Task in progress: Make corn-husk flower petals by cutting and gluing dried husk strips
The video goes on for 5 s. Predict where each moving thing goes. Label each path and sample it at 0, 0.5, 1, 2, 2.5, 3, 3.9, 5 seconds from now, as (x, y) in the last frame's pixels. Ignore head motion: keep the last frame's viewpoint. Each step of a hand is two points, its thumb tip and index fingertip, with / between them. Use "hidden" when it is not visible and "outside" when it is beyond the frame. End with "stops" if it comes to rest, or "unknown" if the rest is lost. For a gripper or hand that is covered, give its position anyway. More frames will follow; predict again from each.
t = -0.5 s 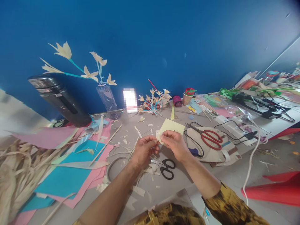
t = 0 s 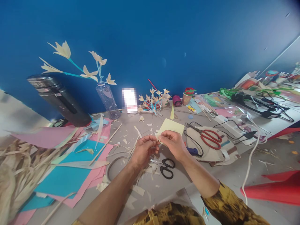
left hand: (157, 143)/(157, 143) (159, 142)/(157, 145) (160, 142)/(158, 147) (160, 140)/(158, 142) (160, 143)/(158, 147) (159, 144)/(158, 148) (159, 140)/(157, 140) (155, 137)/(153, 139)

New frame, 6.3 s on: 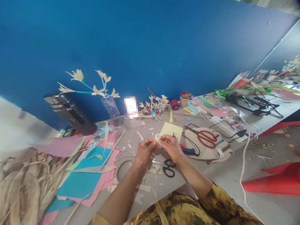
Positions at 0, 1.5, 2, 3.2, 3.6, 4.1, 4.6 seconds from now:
small corn-husk flower: (157, 138) (208, 135) (205, 139) (171, 153) (171, 160) stops
left hand: (158, 141)/(157, 142) (133, 143)/(132, 148) (126, 148)/(129, 149) (144, 152)/(144, 155) (155, 145)/(157, 141) (144, 165)/(145, 168) (148, 165)/(149, 168)
right hand: (158, 141)/(160, 143) (207, 137)/(207, 138) (205, 141)/(207, 143) (171, 155)/(173, 160) (172, 162)/(174, 167) stops

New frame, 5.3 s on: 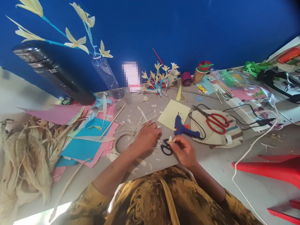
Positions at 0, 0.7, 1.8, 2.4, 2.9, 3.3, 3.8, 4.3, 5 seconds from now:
small corn-husk flower: (170, 140) (170, 140) (164, 133) (168, 133) (164, 129) (158, 126) (158, 127) (152, 130) (151, 133)
thin corn-husk strip: hidden (153, 116) (156, 128) (162, 138) (159, 139) (160, 144) (158, 140) (149, 138) hidden
left hand: (157, 134)/(159, 138) (155, 123)/(151, 119) (156, 126)/(152, 128) (162, 140)/(160, 144) (158, 143)/(157, 147) (160, 147)/(159, 149) (158, 146)/(157, 149) (150, 140)/(147, 138) (151, 140)/(149, 143)
right hand: (171, 142)/(173, 146) (171, 142)/(173, 147) (166, 136)/(167, 139) (168, 136)/(168, 137) (164, 124)/(166, 127) (157, 129)/(159, 130) (159, 127)/(161, 129) (152, 132)/(154, 137) (148, 139)/(152, 142)

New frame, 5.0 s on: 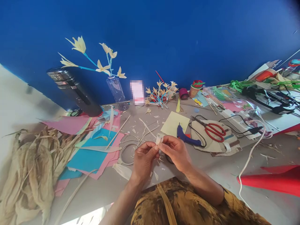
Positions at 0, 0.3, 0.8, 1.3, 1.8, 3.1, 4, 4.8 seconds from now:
small corn-husk flower: (159, 140) (161, 140) (160, 140) (155, 139) (162, 132) (169, 128) stops
blue hot glue gun: (185, 137) (185, 137) (185, 137) (183, 138) (185, 135) (194, 136) stops
left hand: (159, 146)/(157, 150) (161, 149)/(159, 149) (159, 147)/(157, 149) (157, 146)/(154, 149) (164, 138)/(160, 140) (171, 130)/(166, 131) stops
right hand: (158, 144)/(160, 148) (161, 143)/(163, 149) (161, 142)/(162, 148) (187, 142)/(187, 136) (189, 140)/(186, 133) (203, 149)/(190, 145) (205, 149)/(192, 147) (203, 149)/(196, 148)

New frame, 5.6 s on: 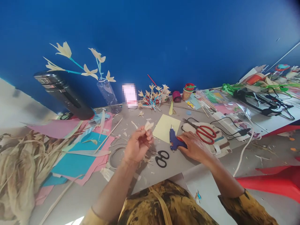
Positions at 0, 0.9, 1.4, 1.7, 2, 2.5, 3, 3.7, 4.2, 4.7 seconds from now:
small corn-husk flower: (149, 126) (141, 141) (141, 140) (140, 138) (140, 140) (141, 144) (126, 142) (126, 142) (139, 142) (138, 143)
blue hot glue gun: (175, 141) (167, 146) stops
single corn-husk petal: hidden hidden hidden hidden hidden hidden (152, 140) (149, 138) (143, 144) (141, 147)
left hand: (148, 133)/(145, 134) (138, 145)/(137, 149) (138, 145)/(138, 148) (138, 143)/(139, 146) (139, 146)/(139, 148) (140, 151)/(138, 152) (127, 149)/(125, 152) (127, 149)/(125, 152) (140, 148)/(139, 150) (138, 149)/(137, 152)
right hand: (180, 147)/(178, 140) (142, 148)/(140, 148) (142, 146)/(138, 147) (143, 147)/(139, 145) (143, 143)/(142, 145) (144, 141)/(145, 146) (159, 139)/(158, 141) (151, 135)/(151, 136) (143, 142)/(146, 141) (142, 150)/(145, 140)

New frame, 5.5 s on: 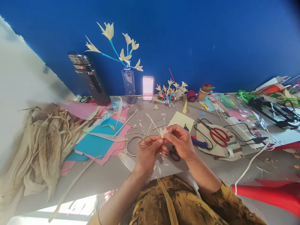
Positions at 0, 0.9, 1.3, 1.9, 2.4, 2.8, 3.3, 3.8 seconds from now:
small corn-husk flower: (163, 133) (162, 139) (164, 144) (167, 145) (166, 154) (167, 156) (160, 142) (171, 144)
left hand: (164, 140)/(162, 141) (163, 144)/(161, 143) (165, 148)/(164, 146) (169, 150)/(166, 146) (167, 160)/(165, 155) (166, 160)/(163, 161) (163, 145)/(161, 143) (168, 144)/(166, 145)
right hand: (166, 135)/(168, 134) (162, 144)/(165, 143) (165, 148)/(165, 148) (169, 147)/(169, 148) (168, 161)/(167, 156) (171, 157)/(163, 143) (170, 144)/(169, 146) (176, 145)/(176, 144)

